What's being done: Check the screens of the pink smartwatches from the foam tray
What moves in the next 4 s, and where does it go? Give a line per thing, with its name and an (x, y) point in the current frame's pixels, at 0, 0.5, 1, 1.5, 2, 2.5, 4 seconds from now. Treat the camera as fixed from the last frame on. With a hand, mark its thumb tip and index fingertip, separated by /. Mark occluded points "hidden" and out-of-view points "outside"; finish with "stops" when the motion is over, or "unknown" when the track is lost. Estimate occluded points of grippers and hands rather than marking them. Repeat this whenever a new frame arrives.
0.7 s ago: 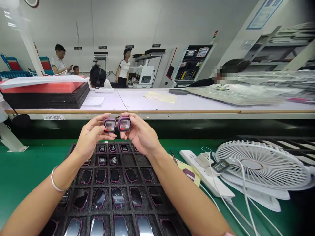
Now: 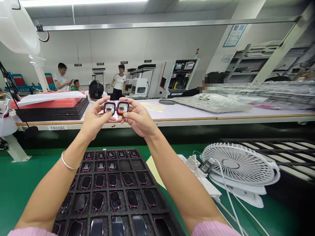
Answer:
pink smartwatch: (110, 108) (109, 121) (104, 133) (105, 134) (104, 134) (104, 135) (93, 149)
pink smartwatch: (123, 108) (123, 121) (116, 132) (117, 133) (117, 133) (119, 132) (131, 145)
left hand: (114, 114)/(111, 98) (116, 128)/(110, 110) (109, 135)/(105, 123) (109, 138)/(105, 124) (107, 135)/(105, 124) (106, 135)/(105, 125) (105, 154)/(99, 135)
right hand: (122, 115)/(121, 100) (123, 128)/(120, 112) (116, 133)/(113, 124) (117, 138)/(113, 124) (116, 137)/(113, 125) (117, 135)/(115, 124) (142, 148)/(125, 140)

